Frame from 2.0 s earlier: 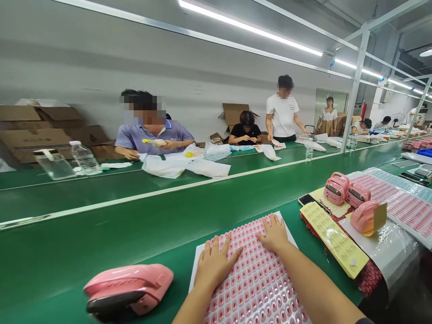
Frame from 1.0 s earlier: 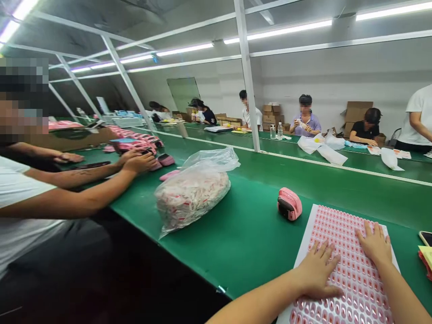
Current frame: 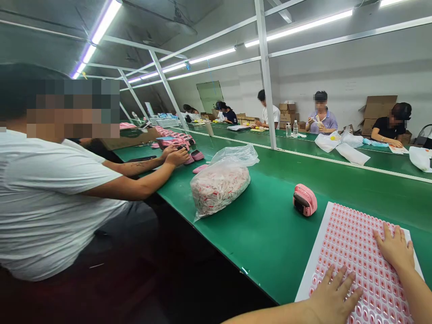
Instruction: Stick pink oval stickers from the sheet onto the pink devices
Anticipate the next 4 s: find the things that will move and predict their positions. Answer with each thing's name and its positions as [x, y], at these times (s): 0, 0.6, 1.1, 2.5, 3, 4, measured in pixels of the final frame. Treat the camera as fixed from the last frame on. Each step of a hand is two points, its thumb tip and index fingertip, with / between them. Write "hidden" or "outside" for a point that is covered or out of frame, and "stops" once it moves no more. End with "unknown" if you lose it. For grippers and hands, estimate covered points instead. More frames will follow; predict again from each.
left hand: [360, 322]/[362, 291] [366, 323]/[371, 288] outside/[378, 283] [393, 301]/[388, 264] [383, 268]/[383, 252] [363, 235]/[356, 219]

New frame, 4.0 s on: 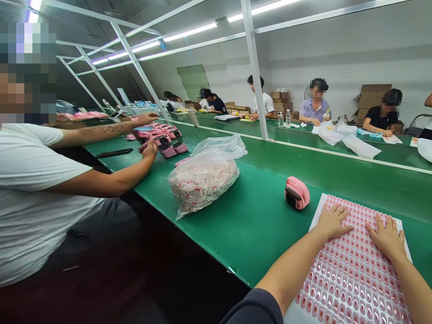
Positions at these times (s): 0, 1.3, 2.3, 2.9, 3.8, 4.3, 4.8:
left hand: [356, 228]/[349, 211] [353, 223]/[345, 207] [351, 218]/[344, 203] [349, 217]/[343, 203] unknown
right hand: [368, 224]/[377, 216] [360, 269]/[365, 250] outside/[361, 289] [342, 274]/[349, 245] unknown

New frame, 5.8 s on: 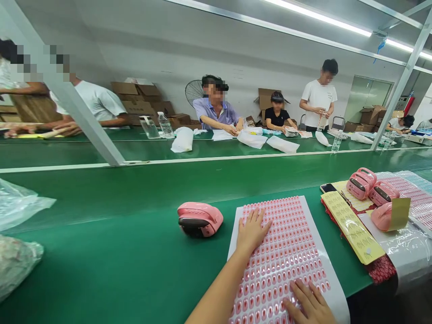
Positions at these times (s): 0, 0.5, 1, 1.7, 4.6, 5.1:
white sheet of pink oval stickers: [278, 253] [279, 257] [278, 258] [278, 261] [271, 255] [277, 263]
left hand: [269, 221]/[263, 210] [271, 245]/[275, 235] unknown

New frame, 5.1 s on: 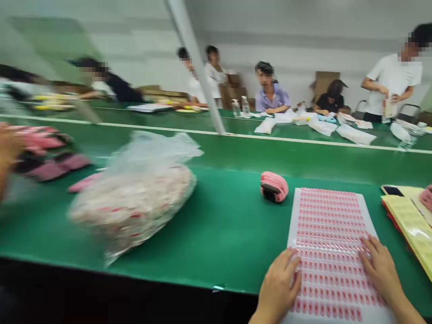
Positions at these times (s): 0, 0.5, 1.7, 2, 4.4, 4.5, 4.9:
white sheet of pink oval stickers: [331, 243] [337, 245] [337, 249] [336, 246] [318, 244] stops
left hand: [295, 274]/[300, 261] [308, 283]/[310, 264] [308, 284]/[311, 266] [305, 284]/[309, 264] [307, 303]/[314, 282] [305, 303]/[314, 282] [302, 313]/[313, 290]
right hand: [362, 254]/[358, 243] [389, 321]/[382, 289] outside/[356, 309] [351, 320]/[346, 289] unknown

